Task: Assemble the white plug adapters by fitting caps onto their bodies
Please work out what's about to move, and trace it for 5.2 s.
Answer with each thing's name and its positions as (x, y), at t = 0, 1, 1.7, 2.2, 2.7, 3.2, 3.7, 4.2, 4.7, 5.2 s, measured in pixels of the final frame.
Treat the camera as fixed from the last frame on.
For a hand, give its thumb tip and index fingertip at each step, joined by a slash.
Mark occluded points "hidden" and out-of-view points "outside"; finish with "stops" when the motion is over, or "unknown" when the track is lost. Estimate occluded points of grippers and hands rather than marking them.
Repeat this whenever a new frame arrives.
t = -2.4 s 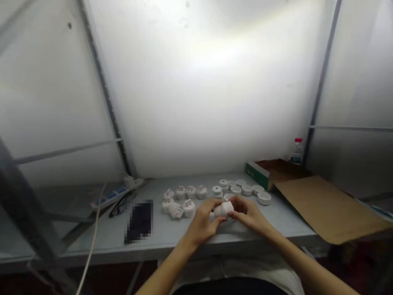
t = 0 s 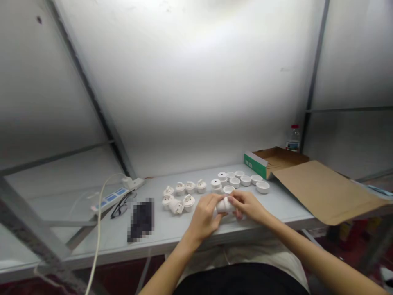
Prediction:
white plug adapter body: (220, 206) (222, 197) (209, 196) (203, 193) stops
white round adapter cap: (228, 205) (227, 195) (208, 189) (203, 188) stops
white plug adapter body: (189, 203) (189, 203) (204, 206) (216, 208) (217, 203) stops
white round adapter cap: (228, 190) (228, 190) (228, 190) (229, 190) (233, 195) (228, 197) (231, 197) (226, 199) (225, 199) (227, 202)
left hand: (224, 212)/(227, 199) (219, 201)/(218, 192) (207, 200)/(207, 190) (220, 211)/(226, 202) (220, 211)/(223, 193) (218, 210)/(225, 198) (217, 210)/(219, 198) (219, 209)/(223, 196) (220, 209)/(223, 195) (222, 211)/(225, 198)
right hand: (228, 198)/(230, 206) (227, 204)/(225, 193) (223, 219)/(214, 202) (229, 206)/(224, 197) (231, 204)/(225, 194) (227, 211)/(220, 200) (230, 201)/(225, 193) (227, 205)/(225, 193) (228, 205)/(225, 194) (227, 199)/(233, 204)

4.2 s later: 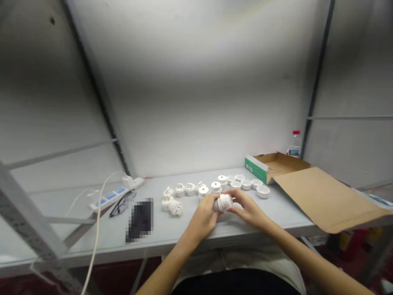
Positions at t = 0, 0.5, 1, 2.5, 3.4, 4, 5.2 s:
right hand: (227, 208)/(225, 196) (228, 208)/(226, 197) (228, 202)/(233, 208) (227, 213)/(226, 202) (230, 208)/(226, 203) (229, 205)/(226, 197) (228, 205)/(229, 205)

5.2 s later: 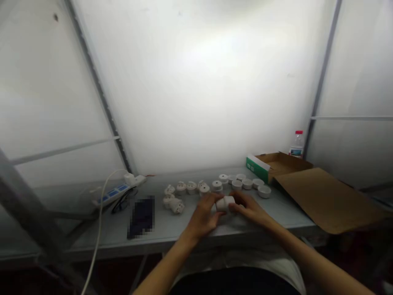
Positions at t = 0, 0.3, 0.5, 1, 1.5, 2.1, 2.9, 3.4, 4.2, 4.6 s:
white plug adapter body: (220, 206) (222, 207) (219, 203) (221, 207) (222, 204) (227, 203) (226, 196) stops
white round adapter cap: (229, 203) (232, 206) (229, 201) (229, 205) (229, 202) (226, 195) (227, 189) stops
white plug adapter body: (177, 206) (177, 206) (177, 206) (177, 206) (177, 206) (190, 207) (207, 208) (210, 208) (213, 209) (216, 205)
white round adapter cap: (264, 192) (264, 192) (264, 192) (264, 192) (264, 192) (264, 192) (261, 193) (248, 194) (228, 207) (229, 206)
left hand: (225, 212)/(226, 199) (227, 215)/(228, 201) (226, 209)/(226, 199) (226, 215)/(225, 206) (228, 213)/(223, 205) (191, 198)/(189, 191) (211, 207)/(213, 209) (215, 209)/(219, 203) (218, 210)/(219, 207) (215, 207)/(222, 200)
right hand: (229, 204)/(230, 204) (231, 197)/(230, 209) (229, 205)/(226, 198) (229, 200)/(232, 204) (229, 200)/(229, 200) (229, 201)/(227, 191) (244, 199)/(242, 190) (246, 198)/(239, 191) (227, 216)/(220, 204) (226, 214)/(223, 202)

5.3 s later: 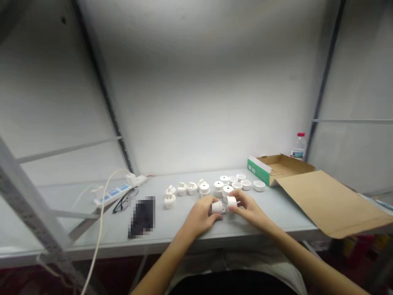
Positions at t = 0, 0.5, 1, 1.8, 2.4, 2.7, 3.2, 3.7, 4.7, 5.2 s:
white plug adapter body: (217, 208) (219, 210) (220, 213) (219, 212) (220, 213) (218, 210) (218, 213) (226, 206) stops
white round adapter cap: (232, 204) (229, 208) (229, 212) (228, 211) (228, 211) (227, 208) (227, 210) (232, 200) (227, 199) (227, 199)
white plug adapter body: (192, 188) (192, 188) (192, 188) (192, 188) (192, 188) (192, 188) (192, 188) (192, 188) (194, 194) (201, 198)
white round adapter cap: (259, 186) (259, 186) (259, 186) (259, 186) (259, 186) (259, 186) (259, 186) (259, 186) (257, 183) (248, 191)
left hand: (221, 215)/(221, 205) (224, 219)/(226, 207) (224, 221)/(226, 207) (224, 220)/(225, 208) (225, 221)/(226, 208) (226, 218)/(224, 205) (226, 221)/(222, 211) (199, 196)/(206, 189) (197, 199)/(196, 190) (204, 200)/(205, 196)
right hand: (229, 206)/(230, 199) (227, 214)/(226, 207) (227, 210)/(225, 206) (227, 210)/(229, 212) (227, 208)/(231, 215) (228, 210)/(225, 205) (227, 213)/(227, 209) (232, 202)/(227, 195) (249, 193)/(247, 182) (247, 194)/(248, 193)

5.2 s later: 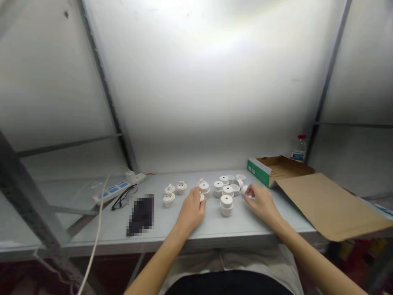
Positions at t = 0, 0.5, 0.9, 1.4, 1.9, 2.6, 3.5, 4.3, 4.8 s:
white plug adapter body: (201, 197) (221, 217) (218, 214) (215, 208) (215, 209) (217, 209) (217, 210) stops
white round adapter cap: (247, 192) (249, 190) (250, 189) (235, 209) (242, 195) (230, 201) (225, 209) stops
left hand: (203, 200)/(204, 195) (219, 226)/(227, 219) (219, 222)/(226, 215) (217, 215)/(222, 201) (217, 215)/(220, 200) (221, 219)/(221, 204) (218, 219)/(223, 204) (222, 222)/(226, 202) (216, 220)/(226, 202)

